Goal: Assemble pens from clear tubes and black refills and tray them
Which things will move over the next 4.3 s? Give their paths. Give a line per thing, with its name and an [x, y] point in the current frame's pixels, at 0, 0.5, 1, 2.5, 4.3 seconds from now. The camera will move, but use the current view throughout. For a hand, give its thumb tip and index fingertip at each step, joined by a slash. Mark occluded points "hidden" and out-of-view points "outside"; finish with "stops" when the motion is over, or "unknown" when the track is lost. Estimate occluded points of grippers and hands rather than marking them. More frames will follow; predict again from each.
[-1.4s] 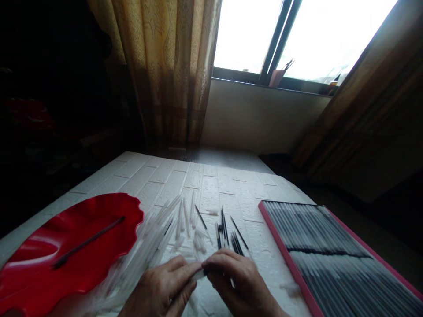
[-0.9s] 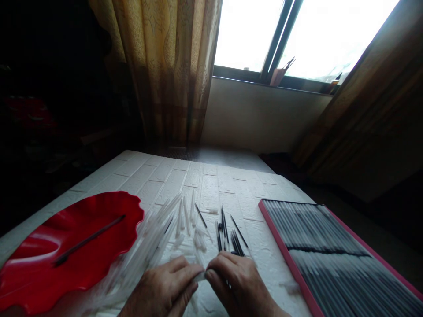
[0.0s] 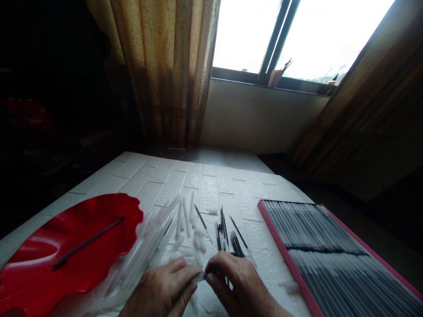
clear pen barrel with black refill: [198, 277] [198, 279] [198, 279] [199, 280] [200, 286]
small black pen end piece: [206, 276] [205, 278] [206, 276] [207, 277] [208, 286]
left hand: [192, 282]/[204, 282] [191, 284]/[202, 282] [191, 283]/[203, 283] [192, 285]/[203, 285] [197, 291]/[204, 276]
right hand: [210, 272]/[209, 280] [208, 273]/[210, 285] [212, 278]/[210, 284] [214, 278]/[210, 284] [208, 280]/[222, 299]

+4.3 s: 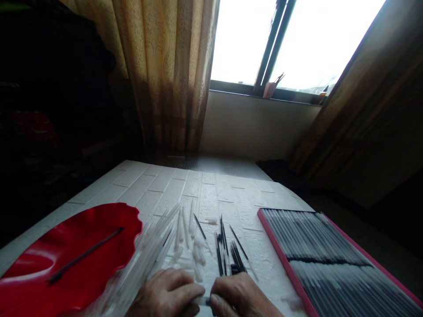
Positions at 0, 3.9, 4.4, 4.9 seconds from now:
clear pen barrel with black refill: [200, 301] [200, 285] [199, 289] [201, 269]
right hand: [208, 295]/[223, 316] [208, 284]/[207, 300] [207, 289]/[204, 299] [221, 268]/[216, 276]

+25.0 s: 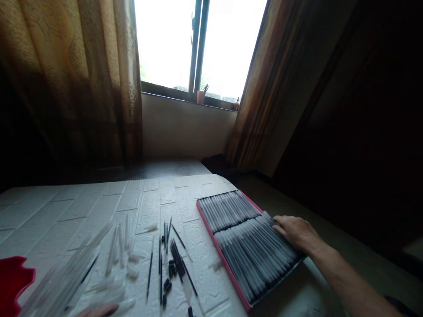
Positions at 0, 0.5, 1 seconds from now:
right hand: [276, 225]/[273, 225] [274, 216]/[259, 216] [229, 215]/[223, 217]

